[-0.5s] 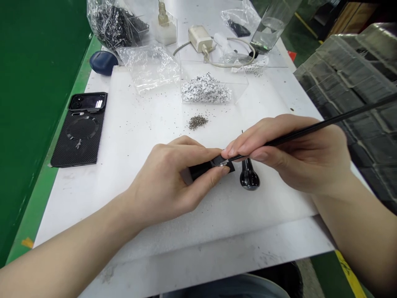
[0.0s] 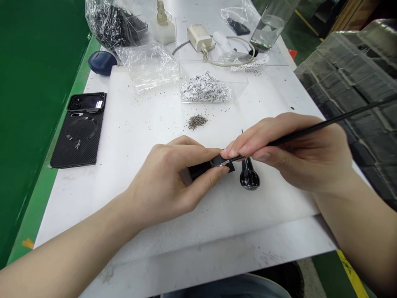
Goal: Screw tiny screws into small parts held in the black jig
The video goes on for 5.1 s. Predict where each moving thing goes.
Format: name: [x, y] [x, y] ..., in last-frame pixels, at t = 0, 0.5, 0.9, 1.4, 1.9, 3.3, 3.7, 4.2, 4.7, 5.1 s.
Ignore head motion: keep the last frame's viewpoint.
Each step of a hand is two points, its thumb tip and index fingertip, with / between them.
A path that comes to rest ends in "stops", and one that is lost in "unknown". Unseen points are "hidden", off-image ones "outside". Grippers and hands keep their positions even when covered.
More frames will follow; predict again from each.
black tweezers: [310, 129] [316, 136] [315, 144] [325, 134] [322, 130] [305, 121] [302, 125] [302, 126] [303, 126] [306, 122]
left hand: [224, 169]/[229, 169] [226, 171]/[231, 168] [226, 172]/[232, 170] [226, 172]/[234, 163] [223, 170]/[231, 161] [224, 172]/[233, 166] stops
right hand: [245, 160]/[243, 153] [247, 167]/[243, 159] [249, 169]/[241, 165] [247, 167]/[243, 158] [245, 163]/[241, 156] [249, 154]/[246, 149] [247, 157]/[245, 150] [247, 157]/[245, 150] [247, 157]/[245, 150] [249, 151]/[243, 148]

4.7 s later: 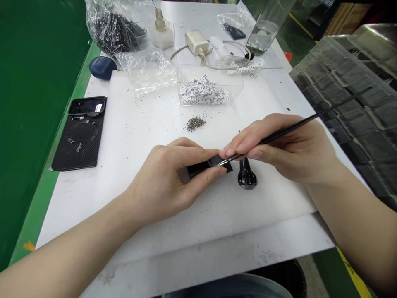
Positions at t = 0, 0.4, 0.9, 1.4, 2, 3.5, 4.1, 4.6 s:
black tweezers: [293, 127] [296, 124] [294, 130] [305, 134] [250, 117] [304, 135] [298, 140] [294, 139]
right hand: [243, 157]/[240, 151] [245, 152]/[238, 149] [245, 158]/[242, 153] [245, 163]/[239, 160] [213, 127]/[210, 121] [243, 163]/[235, 153] [242, 165]/[234, 160] [243, 164]/[235, 154]

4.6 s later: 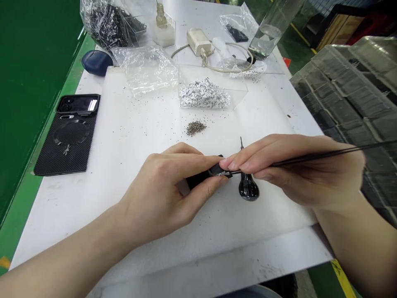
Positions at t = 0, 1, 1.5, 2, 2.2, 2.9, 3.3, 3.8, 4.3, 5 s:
black tweezers: [310, 157] [334, 155] [259, 127] [254, 129] [255, 130] [253, 130] [323, 130] [321, 157] [311, 156] [319, 161]
right hand: [248, 177]/[243, 170] [252, 174]/[242, 172] [218, 135]/[213, 129] [217, 135]/[211, 130] [217, 135]/[211, 131] [216, 136]/[209, 132] [258, 141]/[249, 141] [248, 175]/[243, 173] [248, 176]/[244, 172] [252, 181]/[240, 182]

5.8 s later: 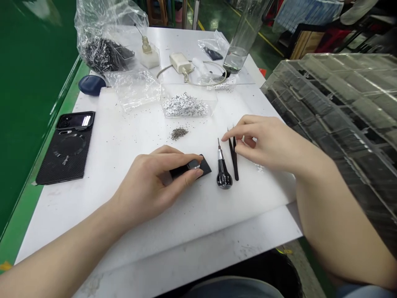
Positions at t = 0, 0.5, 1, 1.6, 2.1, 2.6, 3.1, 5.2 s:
black bulb-handled screwdriver: [223, 169] [232, 157] [207, 155] [210, 152] [230, 169] [221, 169] stops
left hand: [201, 172]/[206, 162] [202, 173]/[209, 165] [199, 174]/[209, 173] [198, 173]/[208, 172] [199, 174]/[201, 174] [192, 98]/[187, 90] [186, 79]/[183, 76] unknown
right hand: [236, 143]/[221, 142] [218, 147]/[214, 147] [212, 137]/[215, 136] [216, 135]/[221, 135] [219, 158]/[215, 160] [257, 129]/[251, 129] [251, 138]/[248, 137] [267, 139]/[264, 134]

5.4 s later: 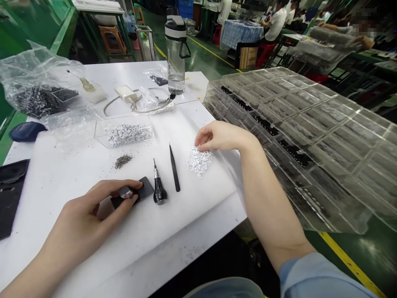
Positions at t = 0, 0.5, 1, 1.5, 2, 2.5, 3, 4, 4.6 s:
black tweezers: [174, 168] [174, 168] [174, 168] [174, 168] [174, 168] [174, 168] [174, 168] [133, 149] [143, 159]
small black jig block: [126, 193] [128, 192] [132, 195] [130, 193] [129, 193] [129, 195] [129, 200] stops
tiny white part: hidden hidden [126, 198] [126, 195] [128, 189] [130, 195] [133, 202] [135, 204] [137, 204]
left hand: [136, 198]/[136, 186] [135, 198]/[138, 185] [134, 201]/[143, 191] [135, 199]/[141, 185] [134, 199]/[139, 181] [133, 200]/[142, 189] [135, 206]/[145, 195] [132, 208]/[145, 193] [134, 208]/[144, 204]
right hand: [200, 151]/[196, 149] [188, 145]/[183, 143] [133, 205]/[114, 199] [131, 201]/[113, 199] [135, 188]/[125, 192] [130, 199]/[123, 197] [143, 179]/[145, 176] [111, 159]/[117, 160] [124, 172]/[119, 171]

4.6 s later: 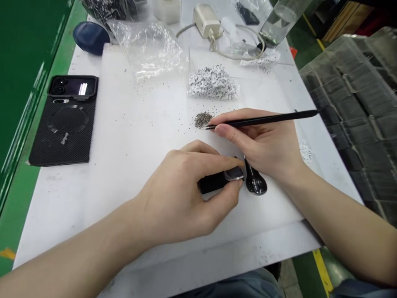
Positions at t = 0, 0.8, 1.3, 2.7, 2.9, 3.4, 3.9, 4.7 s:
left hand: [233, 183]/[248, 183] [233, 183]/[248, 188] [232, 181]/[246, 188] [233, 183]/[234, 198] [237, 182]/[239, 193] [239, 182]/[248, 167] [239, 183]/[246, 180] [238, 182]/[249, 182]
right hand: [214, 129]/[211, 126] [214, 130]/[210, 126] [213, 129]/[210, 125] [214, 127]/[210, 124] [216, 127]/[211, 123] [321, 119]/[311, 128] [273, 174]/[273, 175] [268, 180]/[272, 178]

